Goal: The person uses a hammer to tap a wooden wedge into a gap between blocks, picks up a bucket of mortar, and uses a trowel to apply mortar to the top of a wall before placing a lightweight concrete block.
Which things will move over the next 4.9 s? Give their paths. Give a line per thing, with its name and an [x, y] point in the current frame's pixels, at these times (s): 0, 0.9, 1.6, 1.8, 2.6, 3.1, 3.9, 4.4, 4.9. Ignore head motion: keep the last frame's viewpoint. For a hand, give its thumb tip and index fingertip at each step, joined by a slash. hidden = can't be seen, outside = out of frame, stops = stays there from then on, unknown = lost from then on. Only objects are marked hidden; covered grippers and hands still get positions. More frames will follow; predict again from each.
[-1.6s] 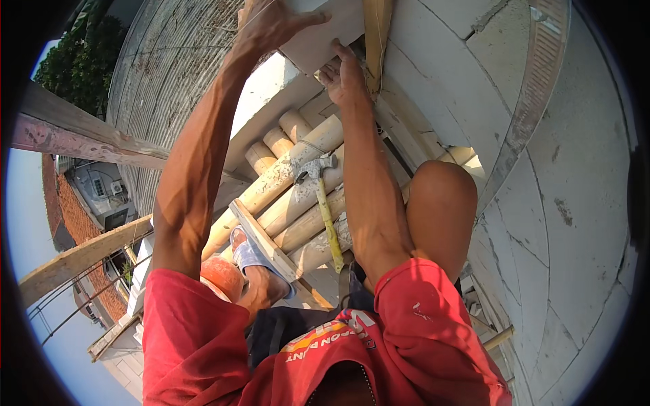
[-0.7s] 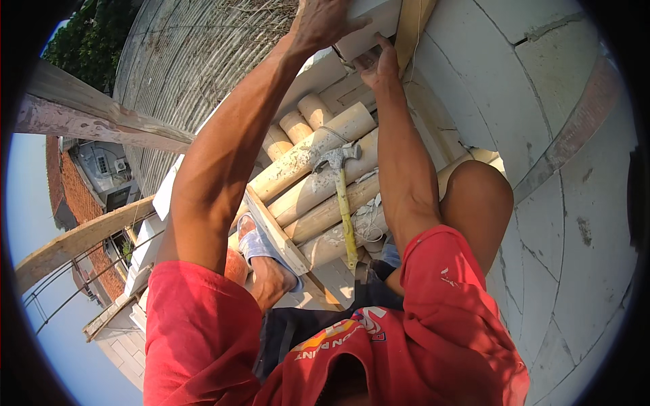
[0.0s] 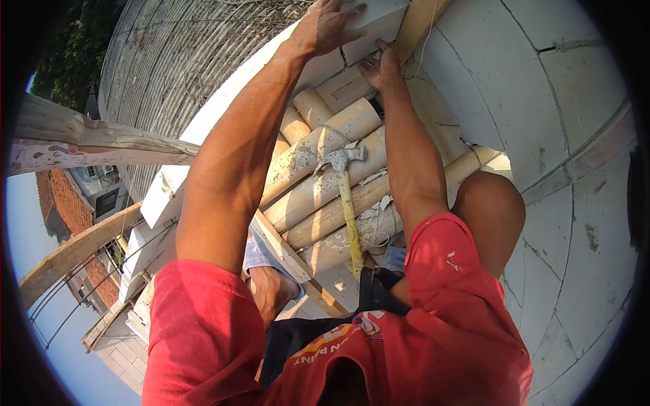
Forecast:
white lightweight concrete block: [374, 22] [369, 24] [359, 21] [373, 20] [365, 23] [368, 23] [364, 21] [364, 19] [360, 14]
yellow-handled claw hammer: [347, 201] [347, 201] [347, 201] [351, 184] [383, 146] [400, 97] [383, 83] [382, 89] [372, 98]
left hand: [361, 33]/[361, 9] [363, 39]/outside [353, 42]/[328, 15] [362, 46]/[337, 3] [355, 47]/[333, 5] [358, 46]/[336, 4] [357, 48]/[334, 4] [359, 42]/outside [355, 46]/[325, 2]
right hand: [379, 39]/[374, 42] [376, 47]/[368, 45] [339, 128]/[348, 138] [343, 207]/[357, 188] [398, 126]/[384, 122] [399, 85]/[399, 80] [389, 79]/[394, 82] [384, 74]/[393, 80] [370, 102]/[351, 113]

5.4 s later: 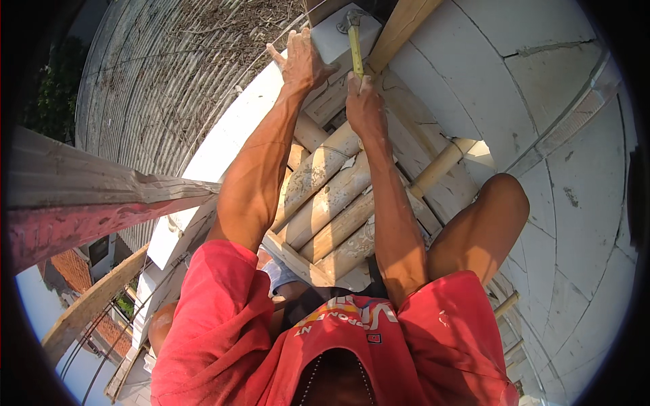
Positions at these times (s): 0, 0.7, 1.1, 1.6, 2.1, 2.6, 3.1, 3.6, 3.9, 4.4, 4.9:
yellow-handled claw hammer: [356, 56] [372, 46] [363, 49] [355, 57] [360, 66] [362, 67] [367, 63] [369, 60] [369, 54] [367, 49] [358, 56]
left hand: [337, 63]/[304, 25] [332, 62]/[307, 26] [331, 65]/[307, 30] [332, 63]/[306, 26] [338, 64]/[307, 27] [334, 81]/[278, 46] [342, 62]/[310, 25] [343, 64]/[313, 28] [338, 61]/[307, 27] stops
right hand: [349, 76]/[356, 87] [359, 73]/[368, 75] [355, 70]/[359, 81] [352, 71]/[352, 84] [348, 76]/[351, 85] [354, 75]/[350, 93] [358, 77]/[358, 95] [359, 76]/[362, 85] [357, 74]/[360, 84] [351, 74]/[355, 86] [353, 77]/[355, 91]

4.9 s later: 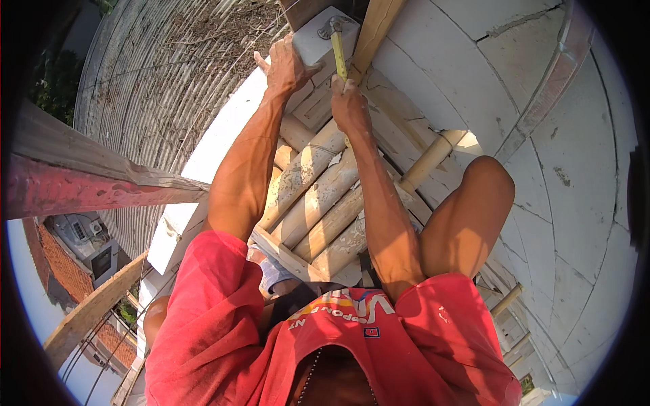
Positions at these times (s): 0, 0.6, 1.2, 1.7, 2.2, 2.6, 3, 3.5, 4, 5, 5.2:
yellow-handled claw hammer: [339, 58] [340, 60] [379, 115] [403, 140] [367, 134] [381, 89] [366, 39] [360, 58] [391, 124] [355, 189] [361, 191]
left hand: [323, 69]/[291, 36] [324, 63]/[293, 32] [331, 66]/[293, 32] [308, 89]/[278, 63] [312, 83]/[288, 61] [325, 60]/[292, 28] [329, 60]/[300, 40] [332, 58]/[306, 36] [331, 57]/[297, 31] [403, 188]/[362, 175] [369, 277]/[361, 251]
right hand: [336, 78]/[340, 92] [333, 81]/[344, 92] [381, 138]/[375, 163] [407, 158]/[402, 183] [372, 151]/[371, 175] [382, 116]/[382, 130] [360, 62]/[359, 74] [356, 74]/[360, 83] [398, 146]/[402, 157] [386, 237]/[395, 224] [378, 228]/[388, 217]

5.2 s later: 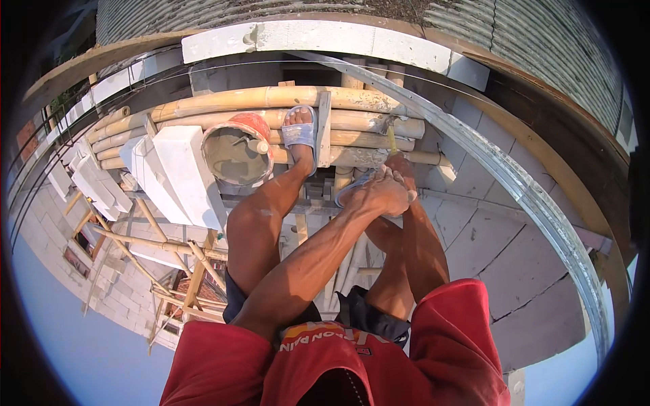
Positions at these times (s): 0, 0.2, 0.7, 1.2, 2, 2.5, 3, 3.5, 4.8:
yellow-handled claw hammer: [392, 140] [388, 138] [384, 156] [364, 199] [355, 209] [366, 201] [368, 191] [380, 199] [370, 187]
left hand: [410, 194]/[399, 178] [355, 196]/[346, 196] [232, 220]/[230, 219] [247, 245]/[226, 208] [250, 288]/[218, 220] [258, 279]/[220, 227] [271, 279]/[236, 238] [278, 279]/[241, 239] [303, 262]/[261, 231]
right hand: [384, 165]/[390, 164] [382, 152]/[386, 159] [379, 180]/[380, 187] [352, 220]/[354, 217] [336, 226]/[338, 228] [341, 226]/[344, 225] [353, 219]/[355, 217] [370, 210]/[368, 218] [378, 213]/[381, 214]

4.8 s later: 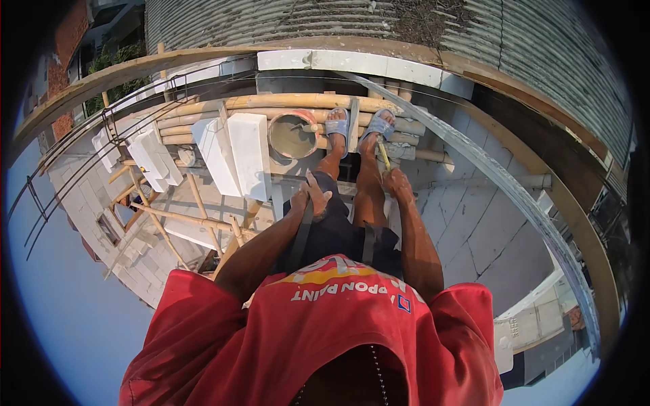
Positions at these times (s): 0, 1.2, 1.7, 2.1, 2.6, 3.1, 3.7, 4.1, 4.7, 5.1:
yellow-handled claw hammer: [384, 156] [374, 144] [351, 137] [361, 137] [328, 142] [345, 149] [368, 141] [380, 140] [358, 100] [340, 72]
red mortar bucket with trowel: [292, 135] [292, 135] [292, 135] [292, 135] [292, 135] [292, 135] [299, 132] [282, 141] [280, 204] [305, 239]
left hand: [336, 197]/[312, 174] [294, 202]/[302, 206] [297, 192]/[307, 199] [324, 186]/[315, 190] [305, 171]/[308, 172] [294, 164]/[298, 169] [290, 151]/[300, 156] [281, 138]/[299, 138] [289, 223]/[302, 221] [309, 260]/[317, 250]
right hand: [388, 173]/[391, 176] [372, 160]/[384, 166] [352, 153]/[366, 155] [363, 151]/[377, 159] [334, 159]/[346, 151] [353, 165]/[369, 167] [373, 160]/[385, 165] [394, 162]/[404, 155] [382, 119]/[394, 105] [351, 81]/[371, 72]

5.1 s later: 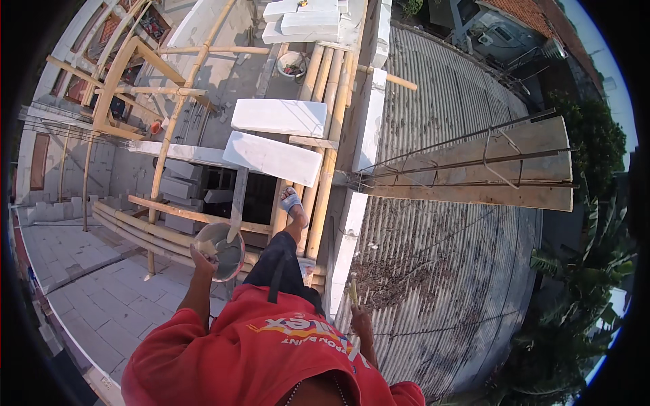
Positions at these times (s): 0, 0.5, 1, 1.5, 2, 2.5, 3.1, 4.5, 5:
yellow-handled claw hammer: [354, 294] [367, 234] [377, 171] [384, 117] [407, 40] [404, 30] hidden hidden outside
red mortar bucket with trowel: [218, 252] [217, 221] [233, 170] [224, 146] [277, 59] [284, 43] [293, 14] outside outside
left hand: [187, 243]/[200, 253] [186, 232]/[198, 240] [196, 184]/[212, 187] [183, 177]/[200, 167] [238, 85]/[255, 76] [257, 59]/[272, 52] [264, 21]/[277, 16] outside outside
right hand: [352, 305]/[353, 309] [352, 275]/[355, 284] [357, 173]/[360, 186] [381, 116]/[385, 128] [408, 39]/[412, 49] [410, 33]/[412, 38] [399, 30]/[402, 34] outside outside

